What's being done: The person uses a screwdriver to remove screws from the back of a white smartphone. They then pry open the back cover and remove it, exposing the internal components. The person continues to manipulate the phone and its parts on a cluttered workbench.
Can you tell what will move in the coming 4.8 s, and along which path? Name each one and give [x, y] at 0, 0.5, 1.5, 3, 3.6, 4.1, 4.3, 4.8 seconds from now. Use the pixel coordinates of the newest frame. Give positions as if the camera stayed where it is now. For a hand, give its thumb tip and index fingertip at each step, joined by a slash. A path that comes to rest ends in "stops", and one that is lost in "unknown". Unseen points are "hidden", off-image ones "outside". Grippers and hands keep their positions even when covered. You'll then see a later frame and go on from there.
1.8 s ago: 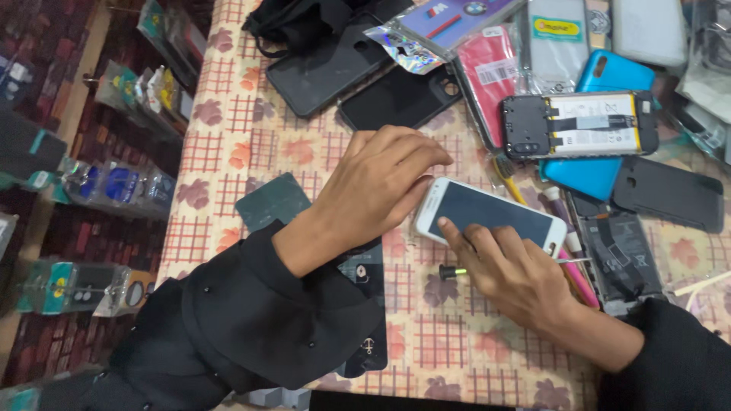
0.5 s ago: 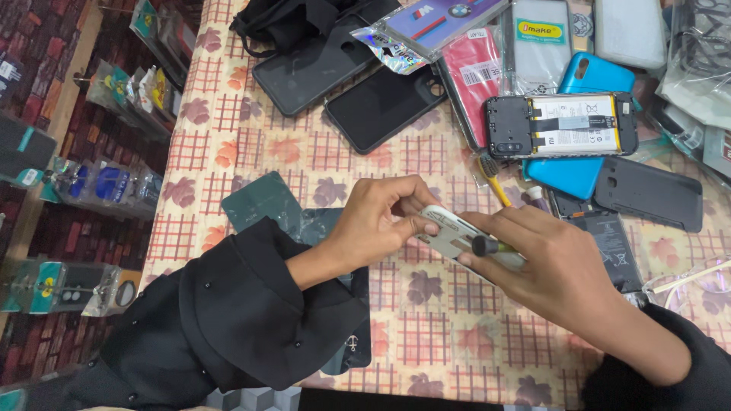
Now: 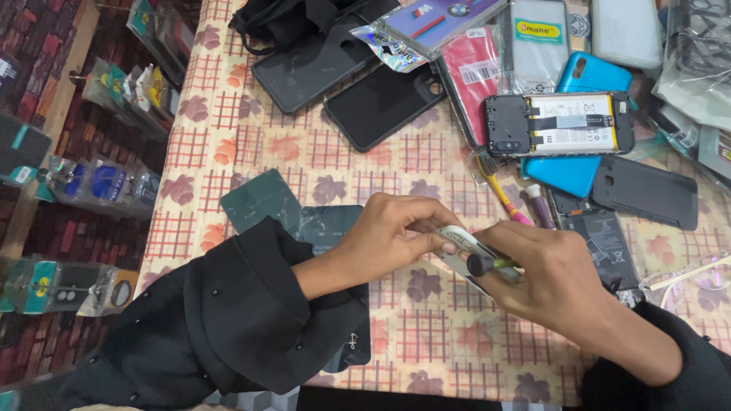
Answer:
white smartphone: [480, 257] [479, 264] [494, 215] [474, 262] [466, 325] [456, 338] [458, 340] [456, 346]
black and green screwdriver: [503, 264] [503, 291] [502, 263] [539, 294] [597, 279] [517, 286] [502, 288] [454, 307]
left hand: [450, 244]/[461, 224] [444, 253]/[454, 227] [406, 182]/[430, 141] [454, 244]/[467, 223] [461, 276]/[473, 266] [464, 287]/[464, 281] [467, 289]/[459, 284] [451, 290]/[468, 281]
right hand: [481, 269]/[478, 241] [480, 292]/[478, 254] [470, 238]/[446, 210] [477, 268]/[495, 233] [540, 292]/[567, 242] [559, 294]/[483, 280] [536, 297]/[470, 274] [481, 328]/[464, 312]

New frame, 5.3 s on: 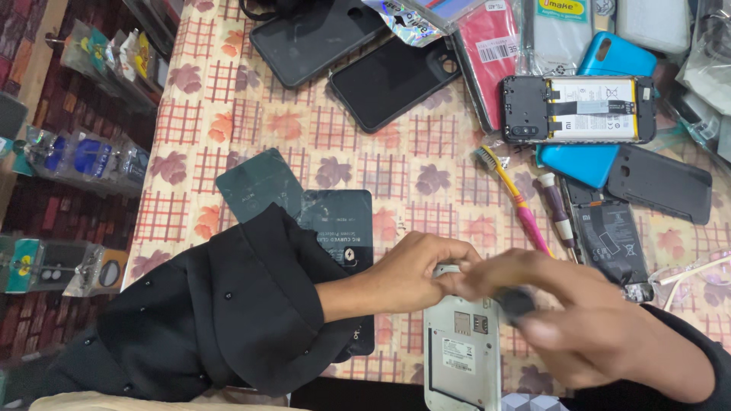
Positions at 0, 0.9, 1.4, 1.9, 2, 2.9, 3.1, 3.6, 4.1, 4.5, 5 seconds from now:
white smartphone: [463, 340] [499, 221] [490, 222] [484, 227] [484, 227] [495, 242] [496, 239] [495, 233] [499, 240] [502, 239] [492, 281]
black and green screwdriver: [505, 299] [526, 263] [513, 286] [511, 282] [508, 279] [518, 284] [527, 249] [536, 246] [537, 264] [539, 274] [542, 266]
left hand: [465, 283]/[481, 274] [439, 222]/[479, 180] [468, 232]/[482, 150] [470, 248]/[483, 162] [470, 246]/[483, 161] [460, 278]/[491, 189] [461, 278]/[486, 184] [460, 231]/[482, 212] [447, 225]/[477, 217] [467, 242]/[489, 212] [473, 251]/[481, 229]
right hand: [520, 329]/[512, 336] [505, 250]/[500, 213] [498, 251]/[494, 215] [484, 249]/[486, 210] [482, 251]/[486, 207] [475, 284]/[468, 232] [477, 277]/[508, 183] [508, 251]/[496, 209] [497, 255]/[494, 221] [503, 256]/[506, 221] [493, 284]/[494, 247]

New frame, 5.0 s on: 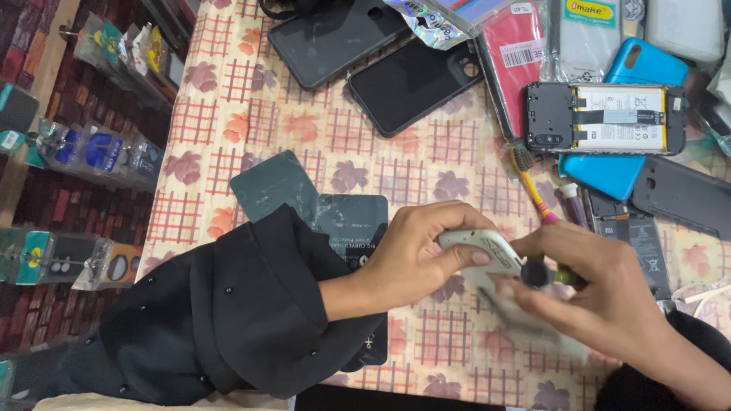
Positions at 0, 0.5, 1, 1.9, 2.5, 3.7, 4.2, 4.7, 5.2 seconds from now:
white smartphone: [508, 288] [460, 339] [458, 343] stops
black and green screwdriver: [562, 275] [581, 244] [567, 311] [549, 319] [542, 321] [547, 316] [535, 323] [541, 330] [546, 328]
left hand: [489, 257]/[498, 234] [478, 296]/[482, 283] [476, 297]/[477, 282] [474, 296]/[475, 280] [475, 296]/[476, 281] [471, 297]/[472, 282] [471, 298]/[470, 279] [466, 294]/[471, 275] [466, 294]/[471, 279]
right hand: [509, 291]/[511, 253] [546, 280]/[632, 211] [546, 316]/[550, 285] [598, 337]/[536, 300] [576, 339]/[520, 313] [592, 340]/[526, 306] [564, 370]/[512, 296] [588, 369]/[517, 318] [590, 355]/[520, 317]

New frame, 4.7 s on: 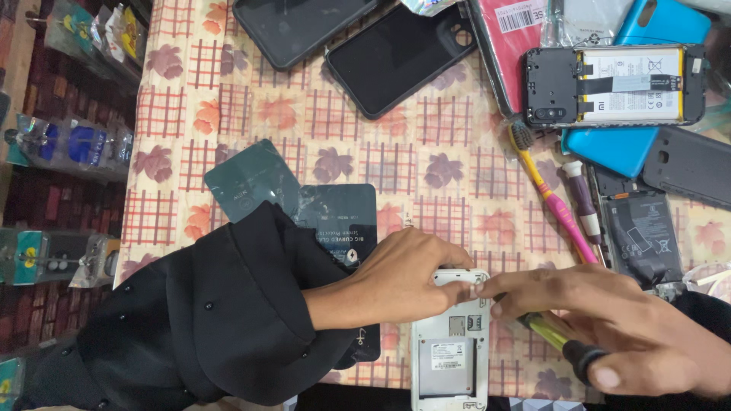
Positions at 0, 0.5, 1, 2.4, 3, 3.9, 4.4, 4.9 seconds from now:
white smartphone: [450, 342] [450, 342] [450, 342] [495, 319] [504, 210] [502, 201] [536, 199] [536, 213]
black and green screwdriver: [541, 328] [547, 326] [545, 323] [616, 237] [493, 246] [531, 228] [559, 203] [571, 214]
left hand: [460, 290]/[467, 268] [460, 290]/[467, 271] [460, 290]/[467, 271] [479, 278]/[489, 257] [395, 116]/[417, 52] [441, 162]/[457, 130] [463, 202]/[481, 164] [461, 198]/[484, 169]
right hand: [592, 374]/[517, 312] [594, 360]/[520, 311] [594, 359]/[519, 309] [572, 258]/[640, 160] [512, 247]/[444, 232] [496, 239]/[478, 207] [556, 221]/[540, 162] [549, 227]/[556, 173]

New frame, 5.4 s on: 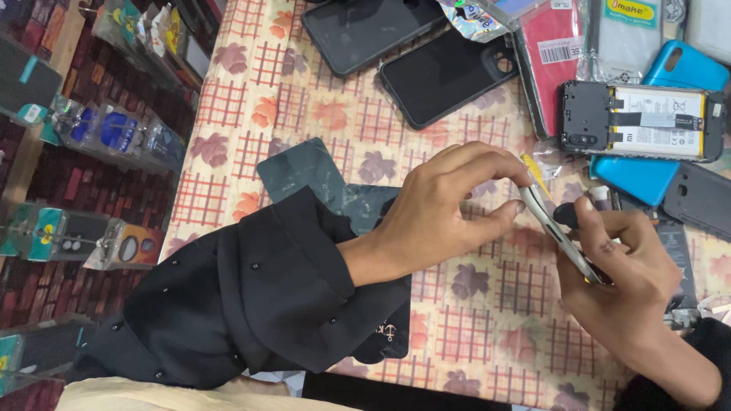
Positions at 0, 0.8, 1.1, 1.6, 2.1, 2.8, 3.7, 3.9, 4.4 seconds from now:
white smartphone: [562, 235] [545, 222] [554, 219] [535, 137] [541, 264] [512, 324] [508, 369] stops
black and green screwdriver: [585, 234] [565, 244] [579, 258] [571, 231] [647, 183] [661, 270] [591, 333] [591, 339] [595, 338]
pink and yellow toothbrush: [567, 228] hidden hidden [542, 258] [601, 235] stops
left hand: [510, 210]/[523, 182] [500, 202]/[514, 185] [514, 235]/[556, 221] [463, 125]/[474, 105] [518, 240]/[514, 216] [500, 275]/[490, 257] [512, 334]/[491, 309] [513, 334]/[495, 309] [519, 337]/[495, 306]
right hand: [564, 241]/[576, 203] [559, 253]/[554, 224] [559, 249]/[560, 241] [519, 249]/[650, 164] [622, 205]/[642, 147] [615, 272]/outside [556, 342]/[638, 332] [546, 347]/[581, 328] [552, 355]/[578, 331]

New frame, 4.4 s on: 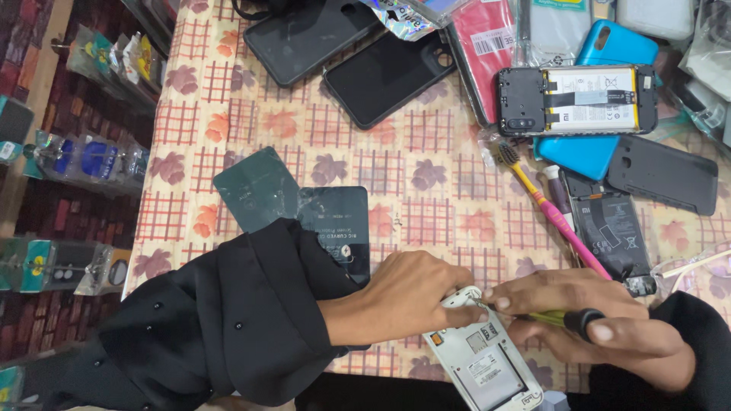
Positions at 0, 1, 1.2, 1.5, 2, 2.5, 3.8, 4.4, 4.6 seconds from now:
white smartphone: [482, 354] [475, 351] [481, 350] [480, 348] [481, 349] [483, 349] [457, 245] [454, 259] [452, 263]
black and green screwdriver: [548, 316] [526, 372] [550, 334] [543, 328] [552, 333] [548, 340] [570, 254] [587, 266] [603, 215]
left hand: [485, 321]/[463, 293] [470, 314]/[457, 294] [476, 319]/[451, 296] [477, 320]/[455, 290] [480, 319]/[456, 292] [486, 318]/[456, 294] [478, 204]/[465, 178] [472, 251]/[484, 183] [469, 256]/[481, 181]
right hand: [514, 337]/[530, 311] [598, 386]/[528, 356] [614, 361]/[524, 315] [613, 351]/[512, 307] [623, 368]/[521, 317] [611, 369]/[520, 319] [527, 272]/[653, 239] [532, 265]/[667, 248] [554, 224]/[694, 204]

